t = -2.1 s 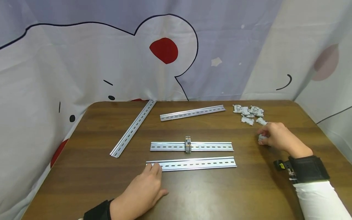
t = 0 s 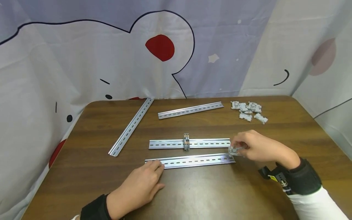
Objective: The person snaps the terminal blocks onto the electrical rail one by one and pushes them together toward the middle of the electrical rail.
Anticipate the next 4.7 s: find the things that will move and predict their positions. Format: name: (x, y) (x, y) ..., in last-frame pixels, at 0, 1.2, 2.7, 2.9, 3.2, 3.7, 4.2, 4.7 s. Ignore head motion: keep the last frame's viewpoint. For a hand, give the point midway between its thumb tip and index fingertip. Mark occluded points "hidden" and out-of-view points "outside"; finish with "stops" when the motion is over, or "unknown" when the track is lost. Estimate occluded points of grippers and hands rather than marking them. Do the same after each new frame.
grey terminal block: (235, 151) (234, 157) (231, 156) (223, 156) (210, 158) (191, 159) (188, 160) (188, 160)
right hand: (231, 147) (229, 151) (227, 152) (221, 153) (207, 153) (189, 155) (186, 155) (203, 139)

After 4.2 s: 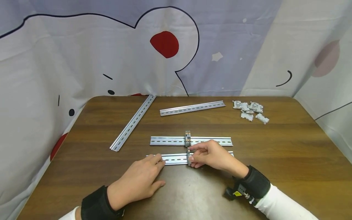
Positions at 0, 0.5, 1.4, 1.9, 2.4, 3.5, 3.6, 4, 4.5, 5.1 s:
grey terminal block: (247, 116) (247, 116) (248, 125) (248, 127) (250, 132) (237, 155) (237, 156) (233, 157) stops
right hand: (187, 153) (205, 137) (242, 127) (245, 127) (247, 129) (231, 150) (232, 151) (229, 148) (227, 149) (231, 151)

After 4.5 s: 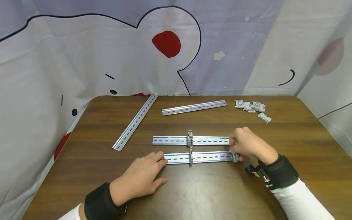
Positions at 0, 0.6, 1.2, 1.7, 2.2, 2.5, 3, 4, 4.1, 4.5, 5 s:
grey terminal block: (234, 156) (234, 154) (230, 154) (213, 155) (199, 156) (195, 156) stops
grey terminal block: (265, 118) (265, 118) (265, 118) (265, 118) (265, 118) (265, 118) (265, 118) (262, 116) (262, 116) (268, 128) (265, 135)
right hand: (229, 148) (233, 150) (228, 150) (211, 151) (198, 150) (194, 151) (192, 152) (247, 122) (250, 123) (261, 126) (259, 134)

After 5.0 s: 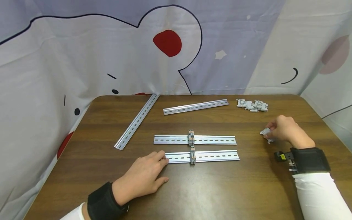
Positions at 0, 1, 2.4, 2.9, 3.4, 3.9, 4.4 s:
grey terminal block: (267, 134) (248, 145) (238, 154) stops
right hand: (261, 133) (243, 141) (234, 148) (234, 146) (233, 145) (235, 149) (235, 149)

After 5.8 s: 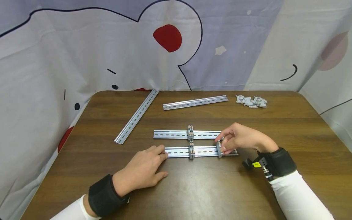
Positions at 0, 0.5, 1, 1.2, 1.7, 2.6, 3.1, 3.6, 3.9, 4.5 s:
slotted metal rail: (194, 152) (194, 152) (194, 152) (194, 152) (194, 152) (210, 153) (214, 143) (211, 134) stops
slotted metal rail with mounted terminal blocks: (194, 135) (194, 135) (194, 135) (194, 135) (194, 135) (194, 135) (194, 133) (193, 125) stops
grey terminal block: (190, 151) (190, 151) (190, 151) (190, 151) (190, 151) (208, 151) (211, 142) (209, 133) stops
grey terminal block: (193, 151) (193, 151) (193, 151) (193, 151) (193, 151) (210, 151) (214, 142) (211, 133) stops
grey terminal block: (219, 149) (204, 150) (195, 150) (195, 150) (194, 151) (212, 151) (216, 142) (213, 133) stops
left hand: (166, 164) (167, 164) (166, 164) (166, 164) (165, 159) (169, 152) (173, 142) (174, 133) (167, 116) unknown
right hand: (216, 145) (202, 144) (195, 145) (194, 144) (203, 146) (240, 153) (242, 144) (238, 134) (231, 119) unknown

